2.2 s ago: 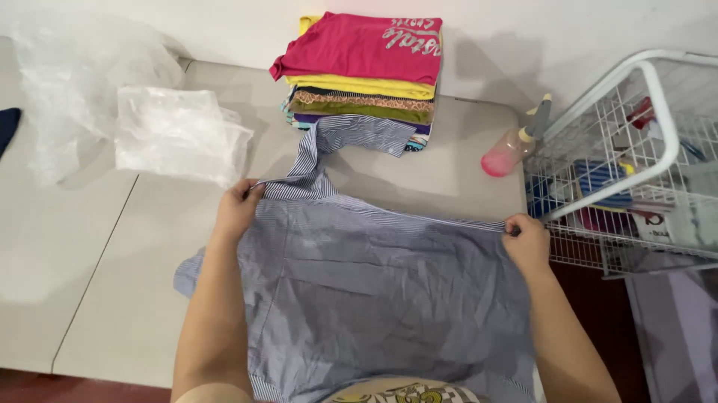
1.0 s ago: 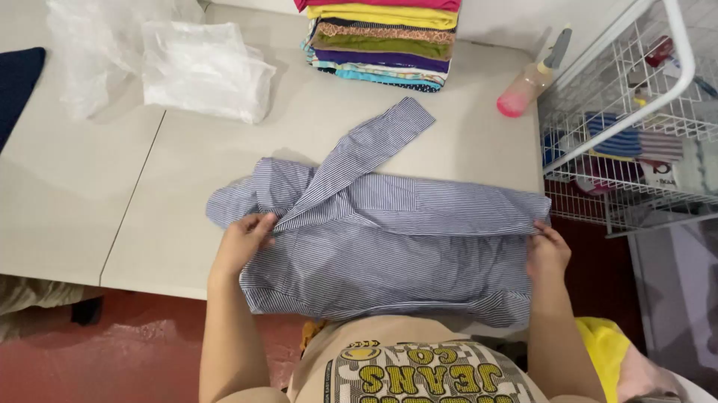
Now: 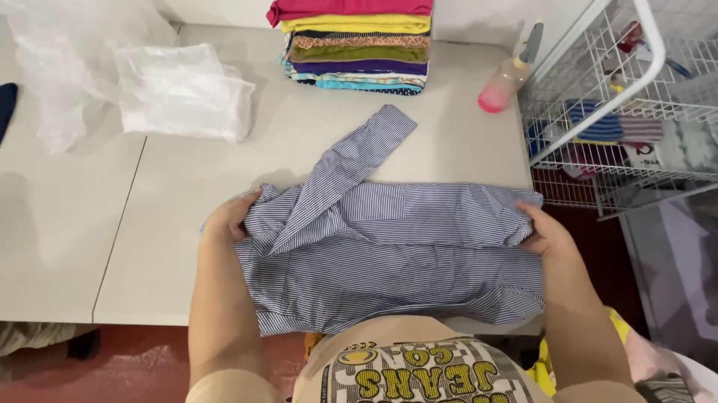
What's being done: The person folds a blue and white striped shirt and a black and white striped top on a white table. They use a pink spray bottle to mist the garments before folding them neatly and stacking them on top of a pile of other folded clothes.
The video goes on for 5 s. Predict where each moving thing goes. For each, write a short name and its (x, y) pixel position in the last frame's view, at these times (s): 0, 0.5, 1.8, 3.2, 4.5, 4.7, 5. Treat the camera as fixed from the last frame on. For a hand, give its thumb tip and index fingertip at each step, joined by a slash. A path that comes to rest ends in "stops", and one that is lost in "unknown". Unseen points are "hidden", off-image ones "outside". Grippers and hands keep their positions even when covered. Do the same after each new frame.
blue and white striped shirt: (379, 246) (376, 248) (370, 221) (367, 232) stops
left hand: (261, 186)/(266, 200) (257, 179)/(246, 197) (260, 186)/(233, 151) (326, 179)/(327, 176) (351, 235)/(346, 239) (350, 232)/(353, 226) (334, 213)/(324, 230)
right hand: (512, 199)/(509, 209) (514, 207)/(510, 206) (516, 193)/(535, 173) (386, 191)/(387, 158) (415, 240)/(406, 217) (427, 223)/(422, 199) (450, 165)/(452, 152)

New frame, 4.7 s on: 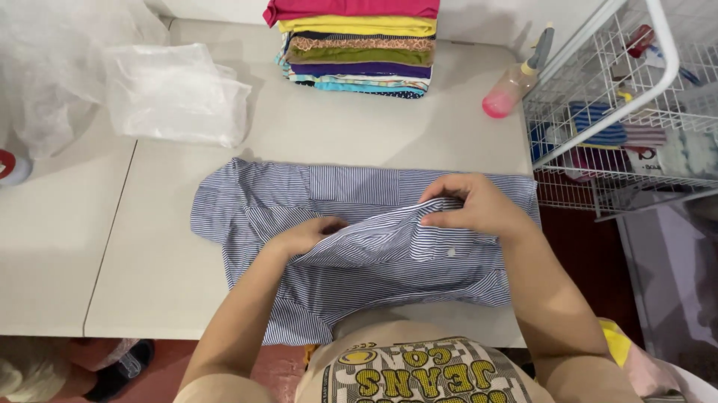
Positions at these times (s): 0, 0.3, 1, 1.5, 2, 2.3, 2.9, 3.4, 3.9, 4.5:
blue and white striped shirt: (368, 233) (365, 235) (364, 238) (365, 238) (365, 236) (371, 217) (368, 206) (368, 206) (368, 202) (368, 180)
left hand: (348, 234)/(350, 227) (332, 215)/(321, 232) (289, 180)/(279, 182) (286, 181)/(285, 156) (273, 179)/(269, 175) (273, 162)/(274, 152) (283, 191)/(260, 161) (280, 255)/(239, 258) (264, 227)/(255, 230) (265, 149)/(249, 143)
right hand: (425, 224)/(419, 200) (447, 166)/(449, 152) (487, 188)/(500, 175) (495, 195)/(521, 174) (493, 194)/(509, 192) (508, 168)/(525, 169) (493, 196)/(510, 176) (485, 286)/(489, 261) (529, 246)/(526, 227) (505, 170)/(517, 162)

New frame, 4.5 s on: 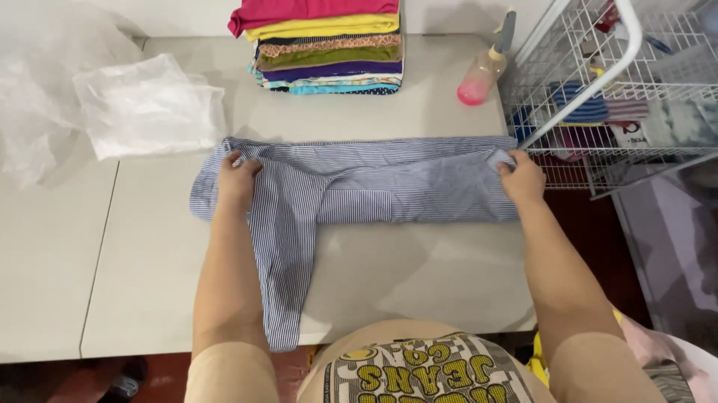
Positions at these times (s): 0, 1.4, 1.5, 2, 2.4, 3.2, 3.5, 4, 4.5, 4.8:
left hand: (255, 162)/(240, 157) (274, 166)/(289, 160) (273, 170)/(287, 162) (282, 174)/(297, 162) (255, 175)/(296, 165) (286, 194)/(282, 189) (272, 206)/(264, 215) (292, 181)/(290, 176) (311, 183)/(304, 173) (327, 191)/(312, 169)
right hand: (497, 164)/(508, 155) (347, 254)/(347, 221) (346, 248)/(345, 240) (343, 242)/(355, 215) (394, 214)/(391, 214) (495, 195)/(497, 174) (496, 188)/(504, 167) (454, 184)/(458, 155) (462, 175)/(466, 163) (469, 173)/(502, 153)

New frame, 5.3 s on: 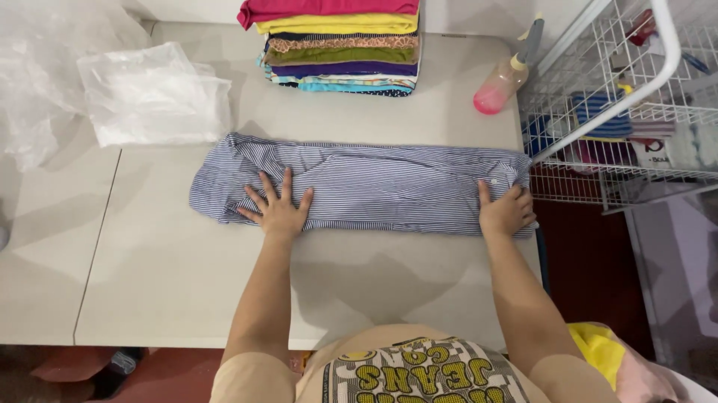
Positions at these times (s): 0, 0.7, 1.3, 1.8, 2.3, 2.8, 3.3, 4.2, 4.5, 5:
blue and white striped shirt: (363, 187) (363, 184) (436, 199) (384, 195) (397, 186) (387, 192) (381, 194) (374, 203) stops
left hand: (312, 190)/(288, 171) (376, 206)/(368, 180) (419, 198)/(420, 188) (409, 181)/(396, 173) (405, 167)/(399, 152) (342, 191)/(335, 181) (334, 195)/(307, 171) (363, 198)/(356, 168) (370, 201)/(353, 174) (314, 193)/(300, 177)
right hand: (478, 182)/(514, 189) (494, 170)/(514, 177) (563, 161)/(585, 141) (379, 241)/(380, 208) (384, 240)/(385, 226) (386, 235)/(389, 222) (391, 238)/(400, 229) (433, 189)/(448, 169) (408, 194)/(419, 173) (435, 183)/(462, 171)

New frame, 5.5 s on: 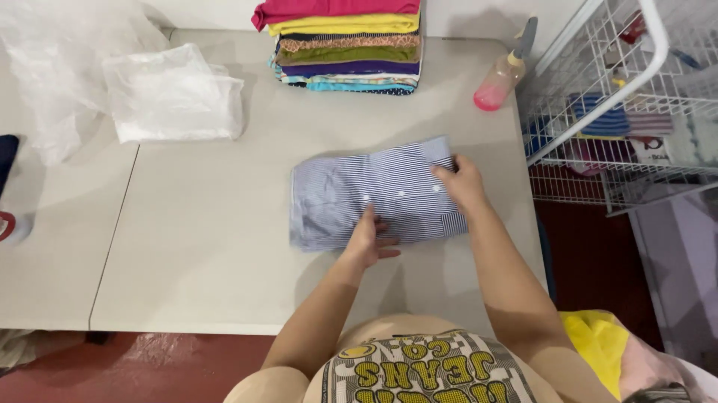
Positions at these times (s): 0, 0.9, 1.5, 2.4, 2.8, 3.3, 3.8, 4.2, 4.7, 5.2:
blue and white striped shirt: (379, 197) (367, 214) (370, 217) (373, 217) (375, 220) (376, 220) (374, 221) stops
left hand: (370, 203)/(374, 214) (277, 192)/(315, 178) (314, 200)/(294, 190) (317, 208)/(287, 196) (315, 215)/(288, 195) (313, 218)/(295, 194) (311, 218)/(301, 196) (311, 218)/(303, 197) (307, 217)/(294, 197) (381, 190)/(381, 177)
right hand: (428, 170)/(443, 163) (452, 235)/(451, 243) (444, 232)/(434, 230) (436, 220)/(439, 205) (439, 222)/(454, 199) (415, 181)/(391, 174) (422, 181)/(421, 179) (428, 182)/(423, 176) (406, 187)/(402, 182) (395, 186)/(389, 176)

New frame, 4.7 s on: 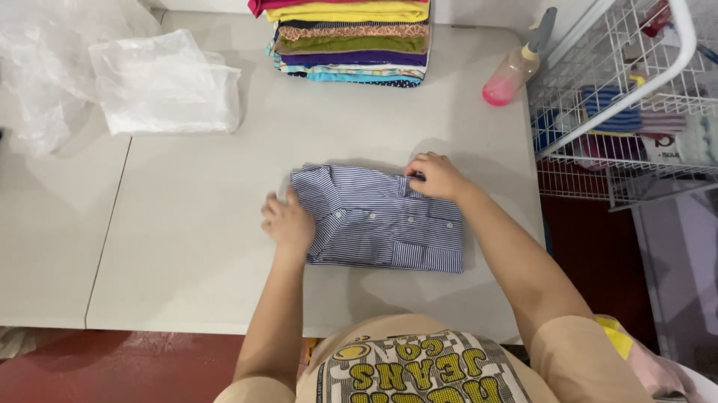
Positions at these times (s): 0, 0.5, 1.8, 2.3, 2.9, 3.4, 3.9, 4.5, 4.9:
blue and white striped shirt: (376, 218) (371, 216) (371, 217) (369, 218) (377, 212) (386, 211) (390, 214) outside outside
left hand: (308, 210)/(294, 188) (384, 183)/(385, 169) (379, 180)/(379, 177) (376, 178)/(374, 161) (346, 191)/(328, 161) (331, 212)/(295, 190) (326, 221)/(334, 194) (253, 12)/outside outside
right hand: (410, 181)/(406, 175) (399, 179)/(393, 169) (419, 177)/(420, 175) (426, 181)/(428, 164) (430, 199)/(445, 182) (450, 215)/(480, 194) (462, 227)/(465, 200) (445, 22)/outside outside

